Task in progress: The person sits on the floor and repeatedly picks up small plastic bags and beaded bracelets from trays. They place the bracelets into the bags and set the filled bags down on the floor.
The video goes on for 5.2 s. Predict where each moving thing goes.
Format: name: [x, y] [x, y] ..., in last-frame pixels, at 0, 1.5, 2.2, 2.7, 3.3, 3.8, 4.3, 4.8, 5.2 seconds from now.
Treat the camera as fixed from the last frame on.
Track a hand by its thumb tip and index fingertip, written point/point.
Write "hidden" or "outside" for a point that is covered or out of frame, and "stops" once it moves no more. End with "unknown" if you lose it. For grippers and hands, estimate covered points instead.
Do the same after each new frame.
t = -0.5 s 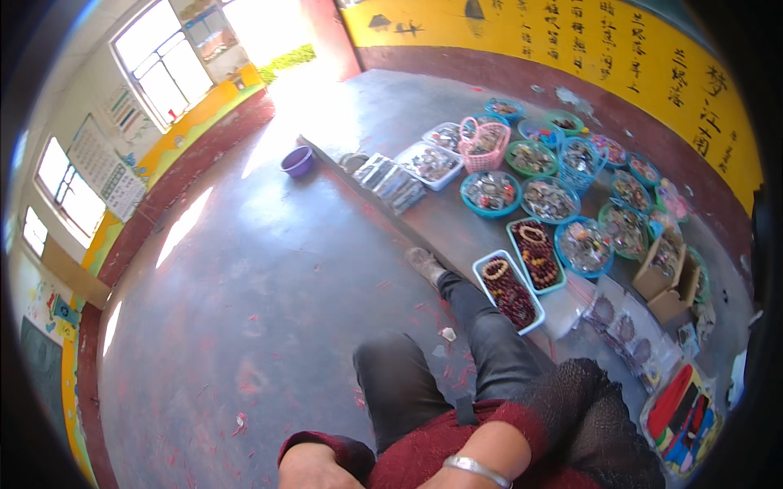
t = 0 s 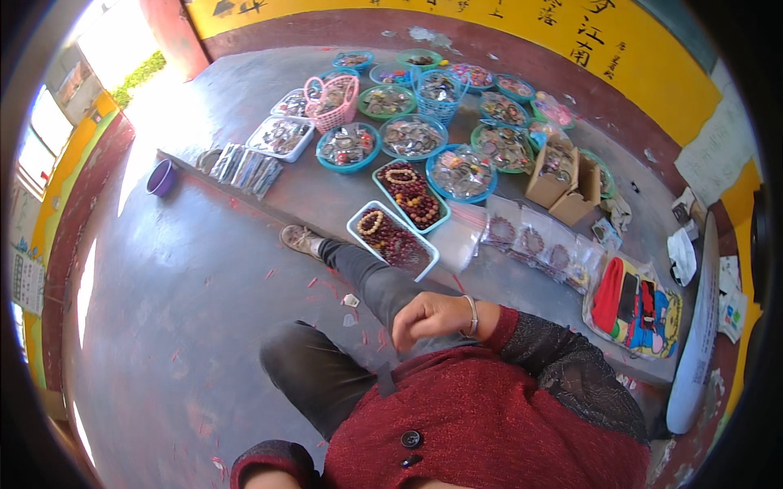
clear plastic zip bag: [459, 238] [459, 238] [459, 238] [459, 238] [463, 239] [465, 241] [462, 259] [358, 291] [367, 298]
left hand: outside [362, 309]/[365, 310] [364, 312]/[366, 312] [369, 312]/[368, 313] [369, 314]/[368, 314] [370, 313]/[367, 313] [371, 311]/[369, 314] [322, 288]/[349, 281] [352, 302]/[361, 294]
right hand: [412, 338]/[404, 345] [467, 195]/[464, 196] [465, 209]/[457, 208] [466, 210]/[462, 211] [465, 258]/[469, 263] [474, 258]/[475, 267] [466, 246]/[468, 250] [390, 271]/[384, 271] [393, 282]/[382, 290]

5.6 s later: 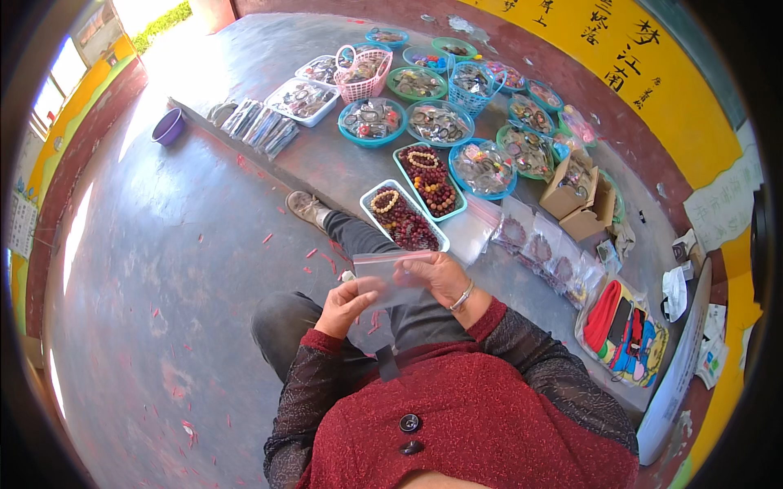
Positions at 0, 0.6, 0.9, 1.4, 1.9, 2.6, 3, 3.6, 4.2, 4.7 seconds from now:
clear plastic zip bag: [391, 279] [378, 311] [378, 313] [378, 314] [377, 310] [382, 312] [383, 297] [371, 304] [369, 317] [360, 314]
left hand: [371, 291]/[380, 282] [370, 293]/[375, 292] [374, 297]/[377, 296] [378, 297]/[380, 292] [381, 300]/[383, 292] [391, 311]/[390, 286] [382, 313]/[382, 288] [366, 300]/[364, 289] [356, 293]/[357, 293] [353, 290]/[345, 279]
right hand: [408, 261]/[398, 264] [397, 285]/[392, 279] [399, 283]/[395, 270] [392, 299]/[392, 292] [392, 309]/[389, 300] [392, 316]/[379, 312] [385, 311]/[383, 306] [369, 317]/[360, 303] [375, 328]/[373, 325] [372, 319]/[375, 313]

